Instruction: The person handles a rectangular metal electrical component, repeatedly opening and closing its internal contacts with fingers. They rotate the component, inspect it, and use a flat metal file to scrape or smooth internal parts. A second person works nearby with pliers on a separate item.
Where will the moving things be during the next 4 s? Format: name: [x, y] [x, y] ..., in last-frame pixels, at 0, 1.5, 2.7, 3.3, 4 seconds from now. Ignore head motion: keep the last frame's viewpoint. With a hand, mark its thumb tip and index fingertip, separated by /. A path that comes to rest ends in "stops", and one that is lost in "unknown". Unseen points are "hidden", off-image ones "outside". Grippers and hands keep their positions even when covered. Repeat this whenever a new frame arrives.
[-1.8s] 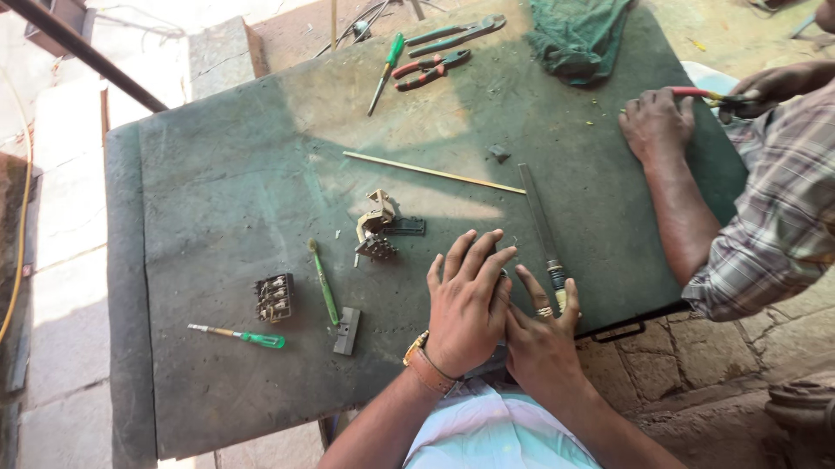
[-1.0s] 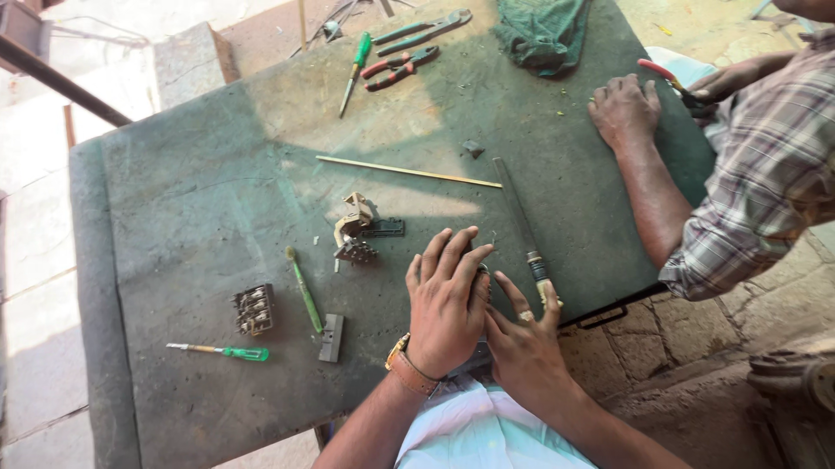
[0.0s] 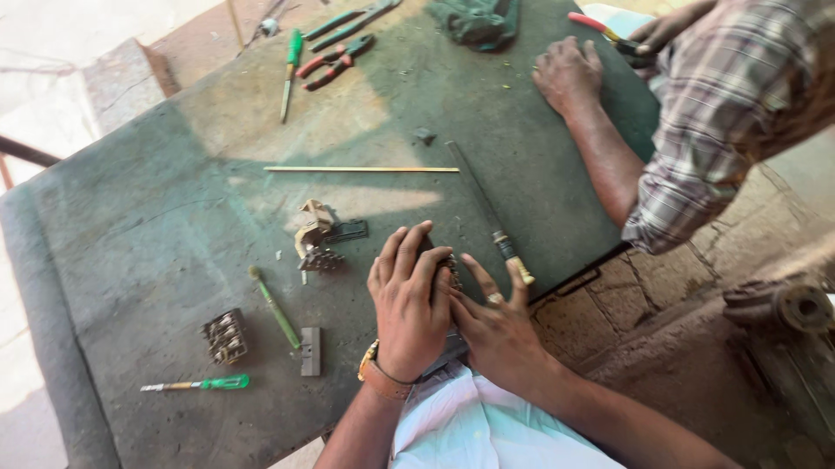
left hand: [444, 271]/[445, 250] [443, 270]/[449, 256] [448, 276]/[452, 257] [483, 349]/[413, 297] [447, 275]/[433, 230]
right hand: [470, 329]/[442, 293] [466, 324]/[435, 298] [474, 322]/[446, 287] [446, 335]/[434, 284] [463, 326]/[438, 290]

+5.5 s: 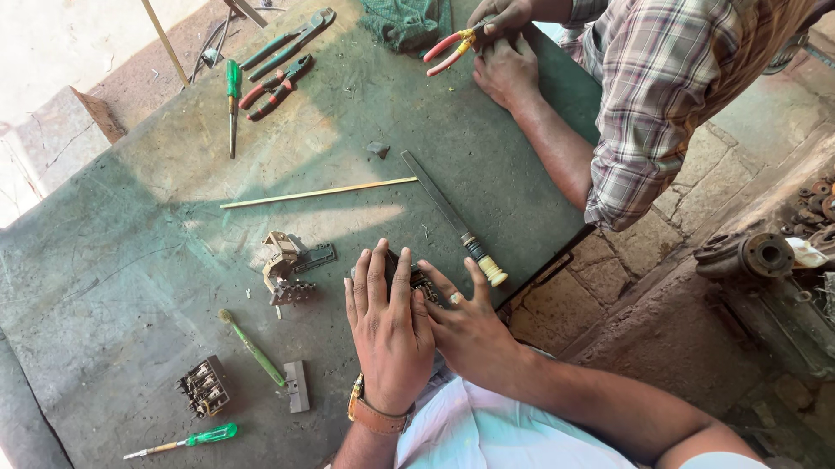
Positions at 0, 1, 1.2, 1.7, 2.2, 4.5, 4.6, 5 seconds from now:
left hand: [413, 293]/[403, 250] [414, 296]/[413, 257] [416, 297]/[414, 260] [385, 321]/[317, 291] [185, 466]/outside unknown
right hand: [437, 336]/[407, 303] [436, 345]/[410, 309] [452, 346]/[419, 311] [441, 337]/[407, 302] [436, 335]/[400, 299] [446, 330]/[415, 303] stops

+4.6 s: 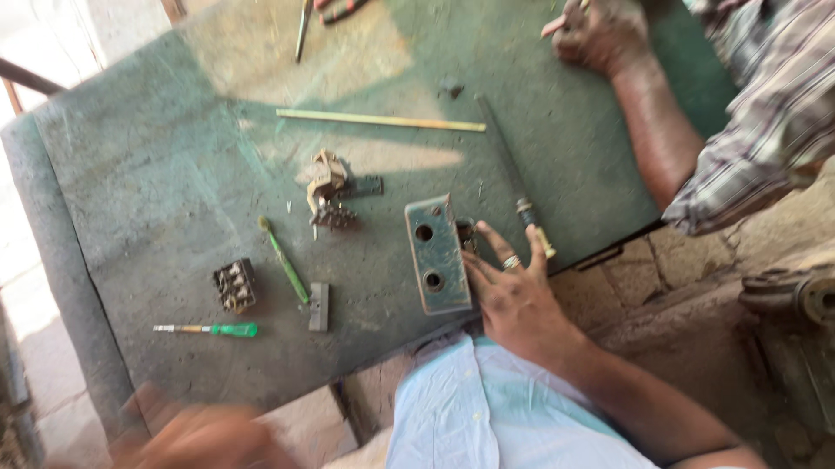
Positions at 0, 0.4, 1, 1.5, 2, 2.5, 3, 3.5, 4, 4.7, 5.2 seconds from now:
rectangular metal switch box: [441, 255] [454, 259] [453, 260] [453, 258] [452, 260] [451, 262] [449, 263] [448, 263] [452, 263] [462, 237] [437, 261]
left hand: [213, 364]/[142, 391] [477, 254]/[439, 192] [468, 251]/[436, 187] [468, 251]/[444, 189] [468, 250]/[446, 189] [467, 250]/[450, 193] [465, 249]/[452, 194] [462, 250]/[455, 198] [468, 250]/[464, 200] [479, 243]/[469, 196] [440, 250]/[435, 204]
right hand: [480, 290]/[454, 254] [484, 292]/[459, 262] [489, 290]/[463, 256] [487, 289]/[464, 255] [488, 291]/[462, 260] [486, 286]/[459, 262] [474, 285]/[454, 260] [480, 290]/[451, 268] [483, 290]/[454, 262] [486, 257]/[484, 247] [518, 238]/[513, 231]

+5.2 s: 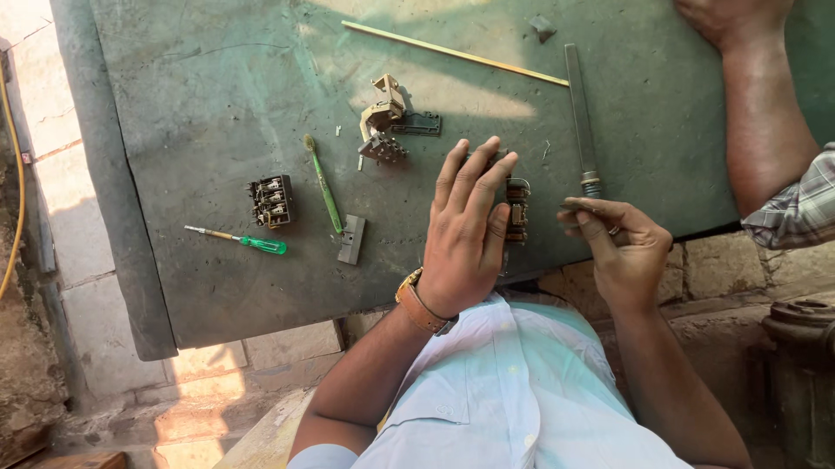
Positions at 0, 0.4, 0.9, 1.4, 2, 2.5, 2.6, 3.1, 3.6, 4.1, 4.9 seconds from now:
left hand: [504, 204]/[512, 153] [501, 204]/[513, 157] [507, 204]/[523, 163] [507, 205]/[523, 165] [513, 205]/[527, 163] [514, 208]/[522, 164] [512, 208]/[521, 164] [510, 208]/[519, 164] [511, 208]/[521, 164] [512, 207]/[522, 163] [505, 209]/[510, 157]
right hand: [580, 210]/[577, 202] [515, 232]/[510, 211] [514, 236]/[520, 207] [515, 233]/[515, 204] [526, 246]/[515, 204] [527, 252]/[516, 208] [526, 253]/[513, 209] [528, 251]/[511, 206] stops

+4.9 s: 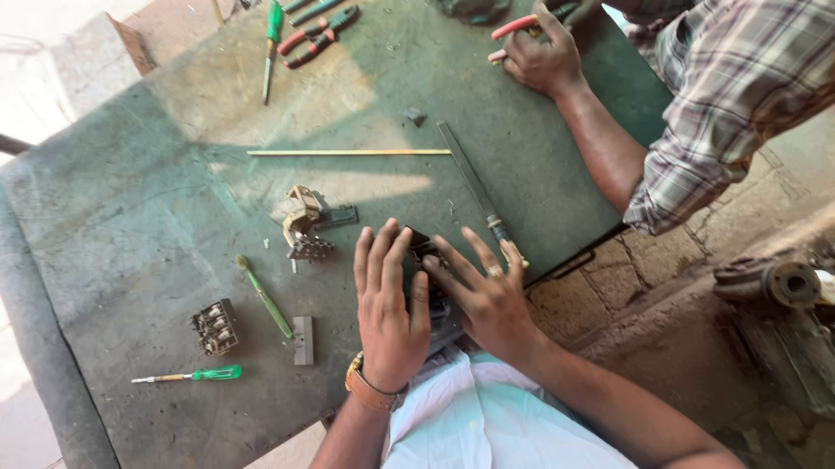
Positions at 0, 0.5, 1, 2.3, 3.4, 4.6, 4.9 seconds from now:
rectangular metal switch box: [421, 284] [421, 283] [419, 282] [418, 284] [426, 285] [372, 301] [366, 288]
small brown scrap piece: hidden hidden hidden hidden hidden [548, 240] [559, 227]
left hand: [418, 274]/[406, 231] [420, 273]/[407, 230] [419, 274]/[405, 229] [424, 273]/[405, 231] [423, 273]/[405, 230] [349, 332]/[313, 270] [364, 392]/[294, 375]
right hand: [464, 296]/[432, 267] [464, 302]/[432, 271] [464, 302]/[430, 268] [466, 303]/[433, 268] [460, 301]/[427, 267] [553, 244]/[547, 223] [567, 226]/[555, 222]

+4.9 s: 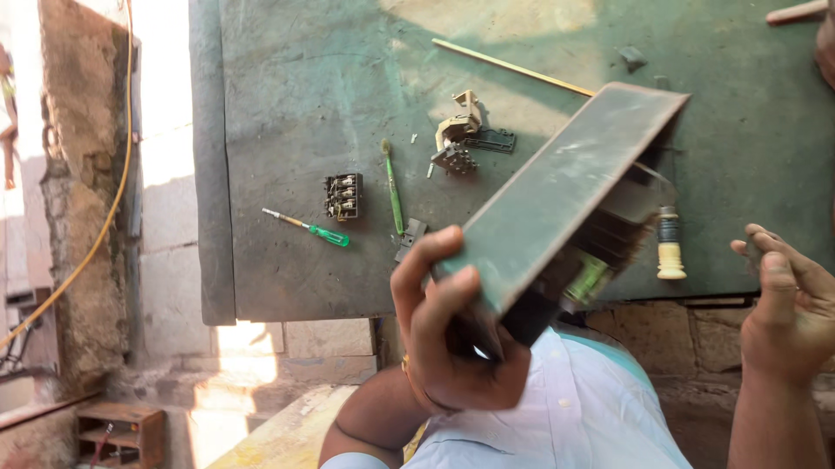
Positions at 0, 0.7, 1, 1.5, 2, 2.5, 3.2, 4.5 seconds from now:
rectangular metal switch box: [564, 215] [482, 252] [471, 253] [505, 251] [509, 253] [508, 247] [537, 216] [545, 208]
small brown scrap piece: [754, 253] [668, 260] [621, 183] [606, 143] stops
left hand: [499, 316]/[464, 265] [459, 298]/[446, 229] [457, 294]/[451, 216] [482, 284]/[471, 224] [403, 389]/[408, 397] [419, 304]/[414, 288] [543, 244]/[555, 174] [551, 246]/[550, 182]
right hand: [774, 256]/[757, 245] [662, 255]/[663, 240] [641, 220]/[648, 192] [523, 229]/[510, 202] [529, 217]/[516, 198] [550, 210]/[525, 177] [579, 279]/[566, 219] [478, 321]/[430, 253]

